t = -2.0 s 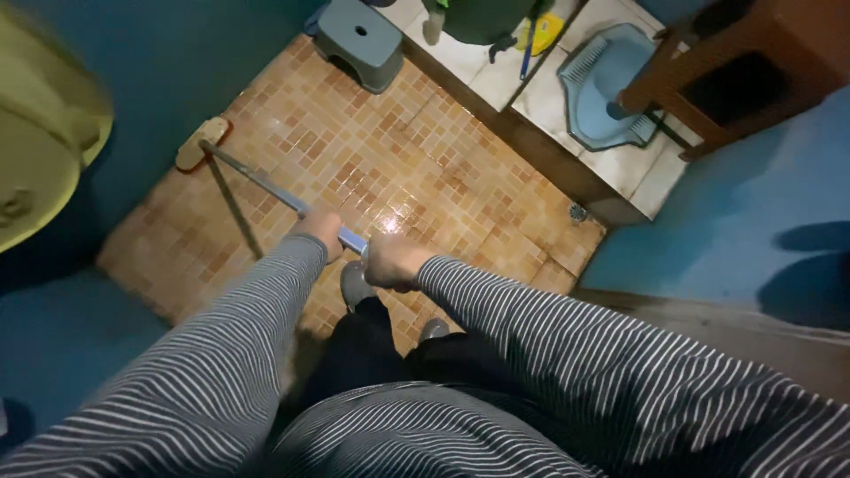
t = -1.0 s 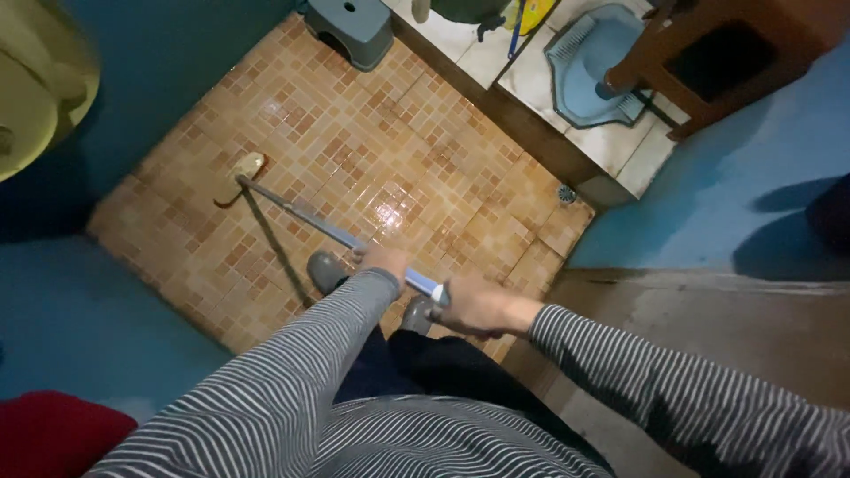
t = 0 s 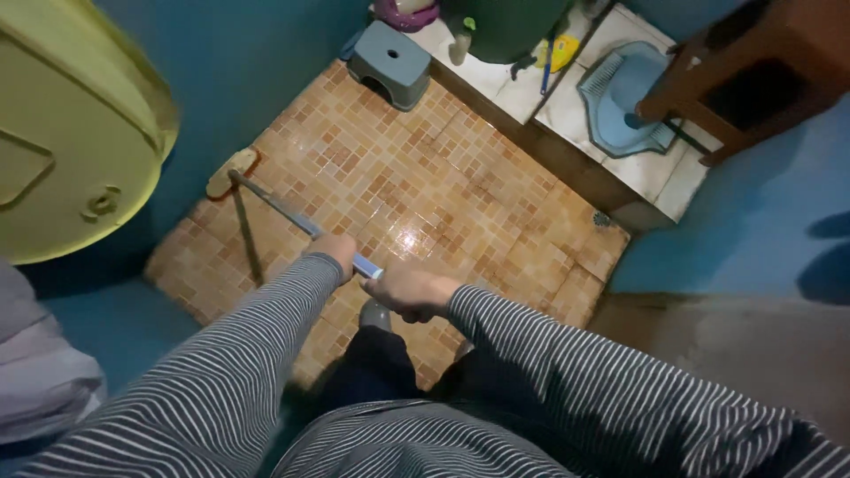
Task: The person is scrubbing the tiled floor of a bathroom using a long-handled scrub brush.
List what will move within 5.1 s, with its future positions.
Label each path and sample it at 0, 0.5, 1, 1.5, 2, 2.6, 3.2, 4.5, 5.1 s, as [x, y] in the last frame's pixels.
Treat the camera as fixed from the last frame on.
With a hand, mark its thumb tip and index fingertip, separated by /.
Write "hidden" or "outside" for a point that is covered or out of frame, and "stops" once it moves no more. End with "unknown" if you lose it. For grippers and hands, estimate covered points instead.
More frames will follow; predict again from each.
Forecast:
long-handled scrub brush: [297, 219] [365, 274] [400, 305] [283, 258] [303, 259] [428, 298] [277, 272] [285, 281] [259, 284]
left hand: [344, 266]/[342, 253] [417, 313]/[415, 301] [465, 337]/[463, 324] [356, 289]/[348, 280] [380, 296]/[373, 284] [521, 334]/[503, 315] [363, 286]/[351, 281] [369, 302]/[365, 295] [340, 301]/[338, 294]
right hand: [363, 278]/[395, 301] [452, 345]/[484, 365] [521, 372]/[541, 377] [370, 309]/[408, 328] [406, 312]/[433, 307] [565, 348]/[585, 350] [381, 302]/[408, 306] [394, 326]/[426, 323] [367, 325]/[392, 321]

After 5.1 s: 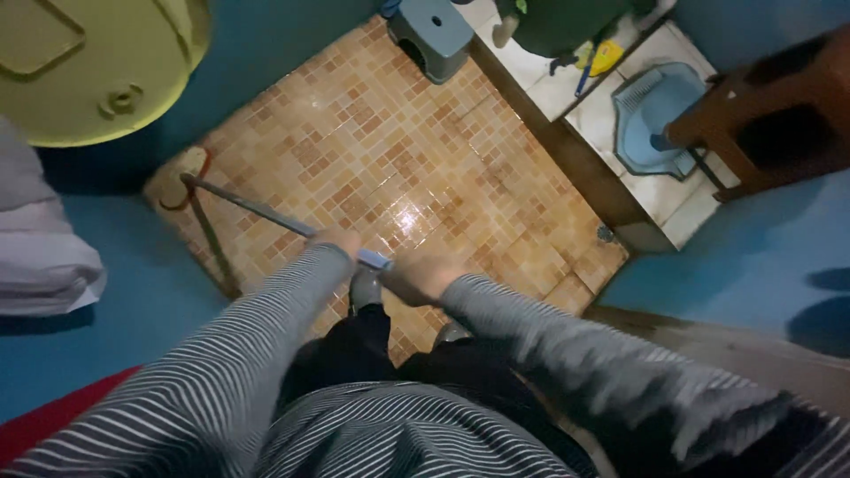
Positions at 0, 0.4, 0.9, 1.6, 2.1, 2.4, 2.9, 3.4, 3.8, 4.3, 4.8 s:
long-handled scrub brush: [276, 218] [263, 234] [329, 295] [275, 276] [268, 294] [239, 288] [238, 271] [263, 292] [216, 271] [270, 304] [248, 283]
left hand: [349, 254]/[348, 247] [328, 281]/[330, 275] [391, 333]/[387, 320] [344, 323]/[348, 311] [340, 335]/[335, 316] [310, 337]/[312, 327] [307, 318]/[305, 308] [332, 335]/[331, 323] [283, 316]/[285, 311] [348, 351]/[345, 341] [329, 332]/[327, 317]
right hand: [381, 278]/[403, 281] [357, 307]/[378, 309] [437, 366]/[456, 369] [370, 364]/[389, 361] [366, 388]/[398, 394] [325, 390]/[352, 402] [321, 362]/[347, 369] [352, 391]/[387, 410] [291, 362]/[322, 373] [366, 393]/[400, 404] [342, 362]/[377, 374]

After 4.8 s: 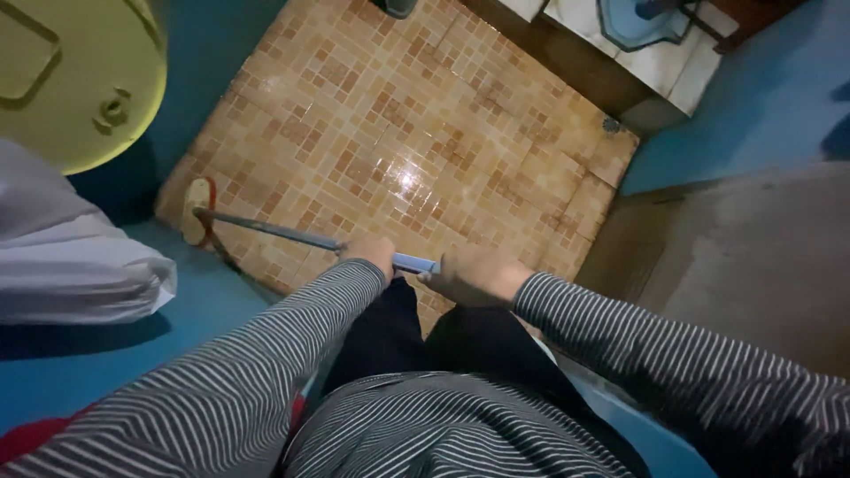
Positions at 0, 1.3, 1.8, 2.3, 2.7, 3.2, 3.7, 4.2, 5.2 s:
long-handled scrub brush: [305, 239] [376, 247] [320, 230] [407, 236] [334, 223] [449, 206] [351, 192] [456, 203] [493, 202]
left hand: [391, 270]/[383, 258] [466, 265]/[459, 255] [406, 264]/[399, 249] [488, 261]/[483, 252] [407, 251]/[412, 244] [526, 238]/[517, 225] [401, 229]/[395, 221] [513, 231]/[508, 225] [552, 229]/[546, 226]
right hand: [421, 277]/[454, 283] [527, 287]/[542, 285] [445, 266]/[480, 272] [548, 268]/[583, 273] [453, 257]/[476, 262] [598, 234]/[626, 241] [464, 226]/[485, 232] [598, 236]/[624, 245] [652, 237]/[687, 248]

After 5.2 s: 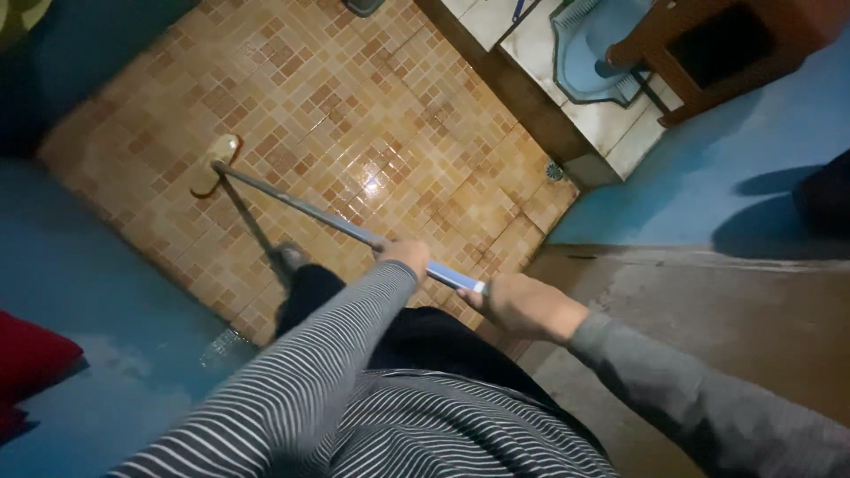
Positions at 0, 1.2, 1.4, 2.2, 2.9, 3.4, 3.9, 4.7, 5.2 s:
long-handled scrub brush: [335, 222] [255, 180] [280, 190] [249, 182] [167, 165] [246, 217] [205, 232] [296, 297] [253, 296]
left hand: [414, 263]/[413, 259] [348, 234]/[345, 220] [372, 241]/[371, 228] [354, 234]/[349, 223] [263, 213]/[255, 200] [339, 253]/[341, 247] [285, 273]/[287, 261] [376, 318]/[376, 310] [349, 328]/[346, 316]
right hand: [463, 295]/[503, 314] [373, 239]/[393, 247] [407, 249]/[427, 257] [372, 234]/[395, 244] [287, 205]/[304, 212] [369, 261]/[397, 273] [313, 285]/[340, 281] [421, 355]/[442, 355] [376, 368]/[401, 372]

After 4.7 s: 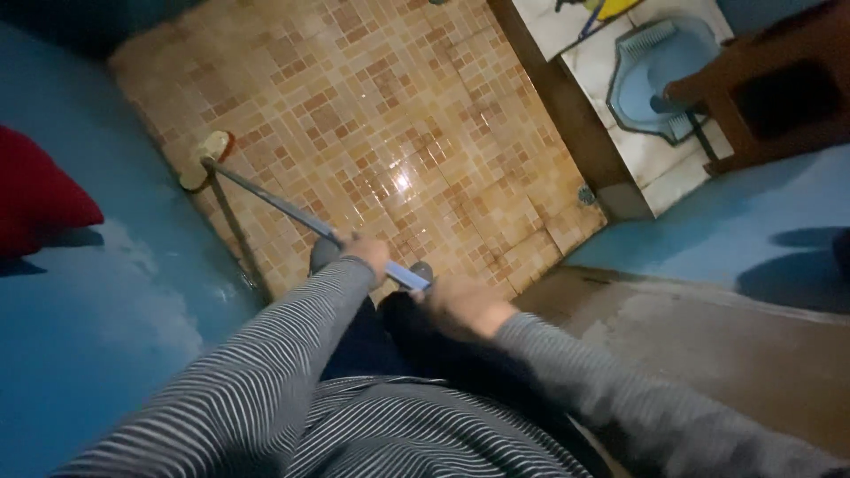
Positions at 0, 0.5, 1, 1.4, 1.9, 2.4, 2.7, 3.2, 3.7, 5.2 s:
long-handled scrub brush: [308, 220] [268, 206] [228, 173] [229, 185] [214, 183] [191, 168] [194, 171] [249, 219] [296, 247] [273, 231]
left hand: [379, 270]/[380, 264] [350, 272]/[350, 262] [303, 237]/[305, 228] [310, 261]/[307, 252] [303, 241]/[301, 241] [269, 247]/[269, 232] [265, 247]/[265, 233] [310, 290]/[318, 282] [358, 308]/[356, 297] [357, 300]/[357, 286]
right hand: [416, 295]/[437, 305] [370, 290]/[393, 305] [316, 256]/[340, 267] [311, 277]/[343, 294] [293, 272]/[324, 285] [257, 272]/[284, 289] [274, 274]/[289, 273] [329, 323]/[356, 330] [400, 346]/[415, 348] [380, 316]/[412, 335]

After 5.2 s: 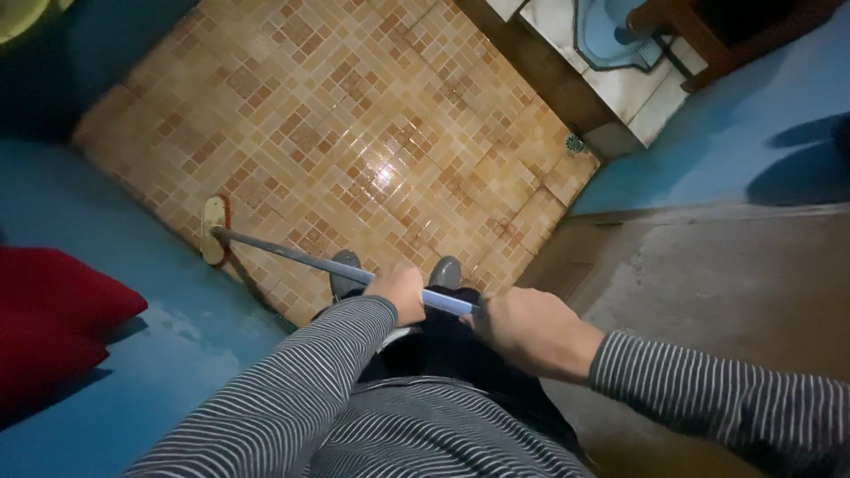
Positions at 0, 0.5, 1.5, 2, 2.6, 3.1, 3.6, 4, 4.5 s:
long-handled scrub brush: [329, 266] [325, 273] [283, 259] [264, 230] [325, 265] [246, 224] [315, 266] [230, 229] [348, 261]
left hand: [417, 306]/[412, 294] [411, 315]/[408, 305] [369, 312]/[363, 300] [335, 267]/[329, 257] [410, 310]/[406, 299] [322, 275]/[315, 264] [398, 319]/[398, 308] [301, 280]/[296, 269] [420, 310]/[419, 298]
right hand: [465, 320]/[495, 328] [457, 336]/[492, 334] [398, 333]/[426, 340] [367, 286]/[392, 293] [455, 329]/[481, 336] [345, 290]/[366, 300] [442, 337]/[467, 348] [322, 296]/[347, 313] [464, 333]/[492, 350]

